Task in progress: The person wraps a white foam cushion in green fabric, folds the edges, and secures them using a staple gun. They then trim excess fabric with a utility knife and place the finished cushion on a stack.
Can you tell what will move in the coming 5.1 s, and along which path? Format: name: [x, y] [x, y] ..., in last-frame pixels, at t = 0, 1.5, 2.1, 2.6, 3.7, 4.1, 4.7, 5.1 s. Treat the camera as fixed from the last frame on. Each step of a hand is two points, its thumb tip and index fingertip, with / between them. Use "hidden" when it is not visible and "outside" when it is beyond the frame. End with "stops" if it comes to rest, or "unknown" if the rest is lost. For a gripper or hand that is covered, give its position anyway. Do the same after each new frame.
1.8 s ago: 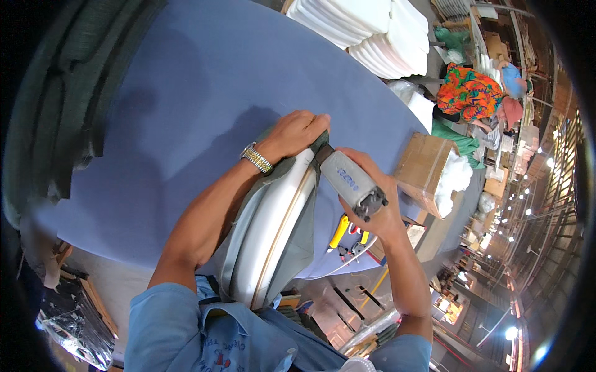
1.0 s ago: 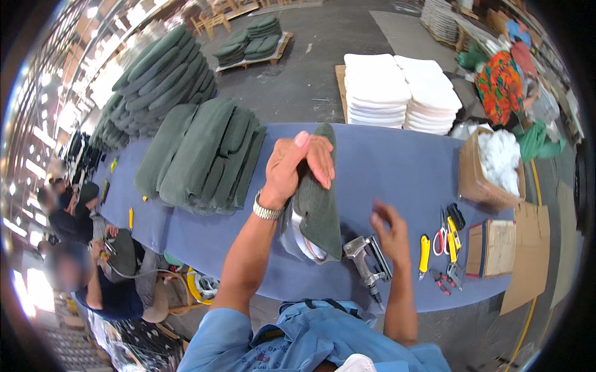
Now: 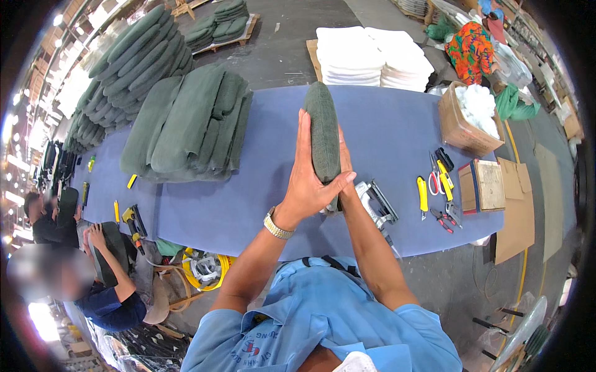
foam cushion with green fabric cover: [323, 139] [276, 167] [307, 201] [334, 235] [330, 222] [333, 222] [329, 227] [330, 228]
yellow utility knife: [423, 195] [423, 195] [423, 195] [423, 195] [423, 195] [419, 188] [412, 179] [386, 205]
left hand: [350, 173]/[299, 115] [252, 148]/[249, 120] [317, 161]/[299, 129] [345, 197]/[338, 183] [345, 201]/[337, 170] [346, 199]/[340, 173] stops
right hand: [337, 130]/[327, 114] [305, 183]/[315, 169] [321, 193]/[319, 193] [348, 207]/[356, 203] [364, 198]/[363, 200] [415, 194]/[424, 191] [413, 184]/[410, 171] [376, 196]/[371, 187]

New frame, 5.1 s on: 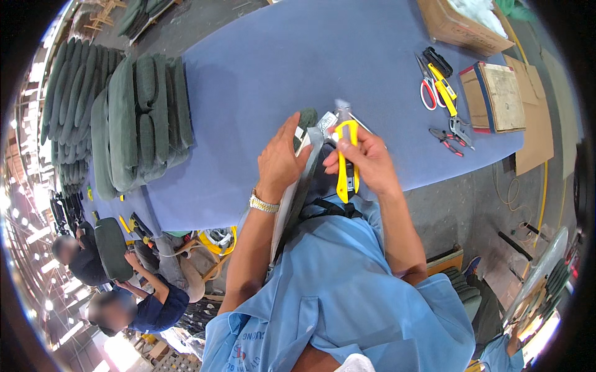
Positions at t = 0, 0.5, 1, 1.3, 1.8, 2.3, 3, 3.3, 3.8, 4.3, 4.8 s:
silver pneumatic staple gun: [343, 126] [343, 126] [343, 126] [343, 126] [343, 126] [352, 133] [333, 154] [342, 151] [336, 149] [329, 133] [327, 142]
yellow utility knife: [347, 160] [324, 176] [321, 176] [322, 176] [387, 137] [386, 128] stops
left hand: [310, 147]/[296, 115] [310, 158]/[300, 119] [302, 153]/[301, 126] [303, 153]/[302, 129] [307, 152]/[305, 130] [309, 154]/[308, 134] [306, 153]/[305, 134] [306, 153]/[304, 133] [301, 154]/[299, 132] [299, 149]/[294, 124] [295, 149]/[296, 114]
right hand: [337, 143]/[332, 128] [312, 155]/[314, 152] [311, 157]/[312, 152] [310, 156]/[312, 151] [382, 127]/[387, 118] [337, 145]/[342, 121] [336, 169]/[335, 137] [338, 166]/[341, 138] [332, 166]/[331, 137] [330, 154]/[326, 127] [329, 161]/[325, 129]

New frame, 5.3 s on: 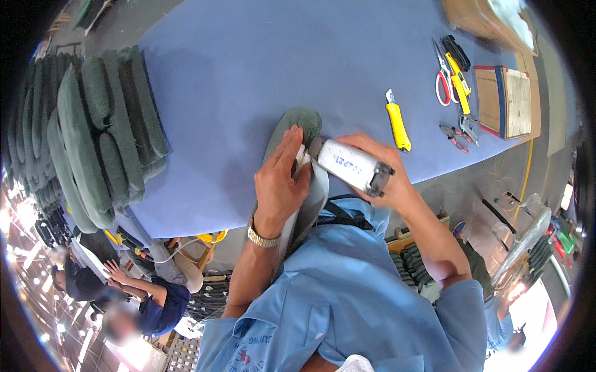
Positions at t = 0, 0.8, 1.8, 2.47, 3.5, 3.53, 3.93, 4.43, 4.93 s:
foam cushion with green fabric cover: [300, 181] [301, 191] [142, 299] [266, 154] [290, 166] [290, 167] [285, 147] [289, 163] [295, 154]
silver pneumatic staple gun: [352, 166] [369, 165] [357, 214] stops
yellow utility knife: [398, 125] [398, 125] [398, 125] [398, 125] [398, 125] [398, 125] [398, 125] [394, 107] [411, 137]
left hand: [301, 166]/[298, 130] [306, 156]/[285, 123] [171, 302]/[108, 327] [286, 215]/[260, 206] [273, 224]/[273, 217] [268, 227]/[267, 216] [280, 218]/[253, 200] [271, 224]/[265, 215] [280, 235]/[290, 216]
right hand: [344, 181]/[338, 142] [357, 171]/[362, 141] [204, 301]/[198, 284] [238, 209]/[248, 199] [274, 205]/[264, 200] [274, 205]/[264, 201] [308, 166]/[288, 161] [388, 116]/[400, 104] [415, 127]/[412, 105]

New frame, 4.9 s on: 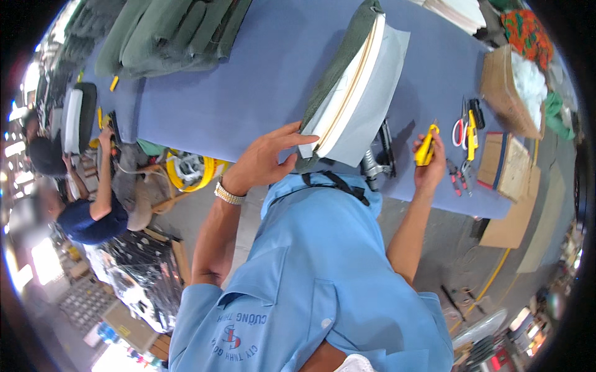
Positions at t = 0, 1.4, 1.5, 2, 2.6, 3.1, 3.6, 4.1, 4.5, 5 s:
foam cushion with green fabric cover: [352, 88] [338, 86] [338, 83] [339, 89] [344, 95] stops
yellow utility knife: [426, 147] [348, 124] [345, 121] [342, 116] [351, 121] [356, 124] [370, 129] [352, 121] [353, 125] [355, 132]
left hand: [291, 158]/[314, 140] [300, 137]/[299, 139] [300, 138]/[298, 139] [302, 142]/[301, 144] [304, 147]/[303, 147] [301, 145]/[301, 146] [297, 143]/[298, 143] [301, 144]/[302, 144] [300, 147]/[301, 147] [303, 151]/[305, 151]
right hand: [431, 143]/[434, 129] [338, 103]/[340, 109] [335, 103]/[336, 108] [333, 106]/[343, 106] [337, 111]/[346, 112] [342, 109]/[345, 112] [353, 110]/[359, 112] [336, 110]/[346, 110] [337, 114]/[348, 115] [342, 120]/[345, 122]

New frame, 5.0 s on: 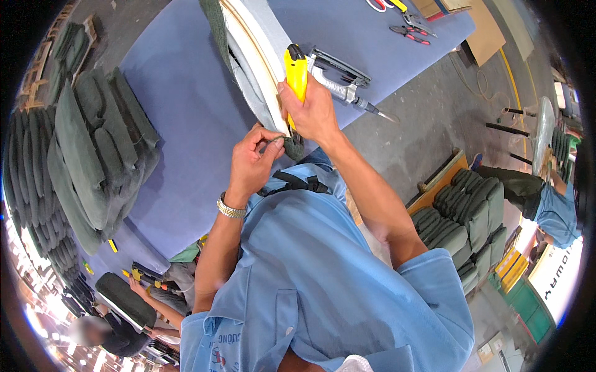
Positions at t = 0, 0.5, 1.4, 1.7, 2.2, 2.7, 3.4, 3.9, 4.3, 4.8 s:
foam cushion with green fabric cover: [256, 65] [256, 60] [239, 73] [233, 79] [235, 73] [246, 71] [244, 74] [244, 74] [242, 74] [239, 70]
yellow utility knife: [295, 84] [296, 76] [267, 75] [249, 86] [343, 37] [348, 37] stops
left hand: [280, 141]/[282, 138] [280, 142]/[279, 141] [265, 152]/[221, 121] [282, 160]/[256, 141] [282, 145]/[247, 151] [289, 137]/[256, 148] [300, 131]/[262, 141] [300, 132]/[266, 140] [299, 132]/[265, 139] [289, 136]/[264, 138]
right hand: [280, 87]/[284, 86] [279, 80]/[286, 77] [251, 82]/[262, 78] [231, 95]/[245, 91] [334, 48]/[341, 42] [300, 47]/[294, 44] [266, 137]/[286, 119] [263, 141]/[283, 125] [261, 135]/[284, 114] [265, 131]/[284, 110]

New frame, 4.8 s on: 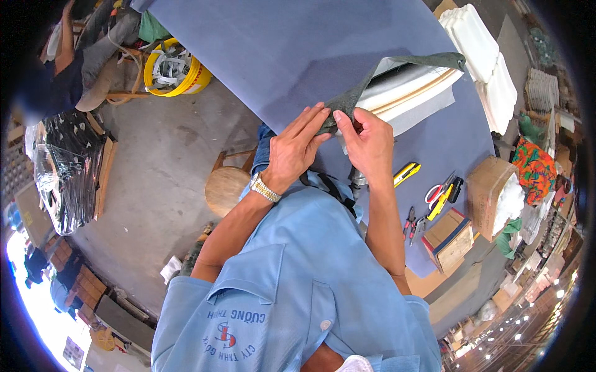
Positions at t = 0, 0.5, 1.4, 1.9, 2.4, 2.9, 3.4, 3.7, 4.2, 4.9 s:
foam cushion with green fabric cover: [399, 93] [394, 95] [396, 96] [391, 96] [329, 123] [361, 141] [367, 150] [365, 146] [362, 146] [374, 156]
left hand: [327, 134]/[326, 111] [320, 136]/[316, 108] [324, 135]/[322, 104] [330, 140]/[321, 107] [215, 148]/[215, 129] [322, 153]/[351, 107] [399, 121]/[400, 117] [404, 121]/[399, 119] [419, 123]/[422, 115] [395, 147]/[406, 141]
right hand: [337, 113]/[356, 130] [331, 118]/[349, 133] [336, 126]/[341, 133] [382, 136]/[382, 132] [417, 113]/[430, 96] [408, 137]/[420, 112] [403, 140]/[415, 130] [407, 137]/[408, 138] [402, 138]/[403, 140] [393, 169]/[404, 172]

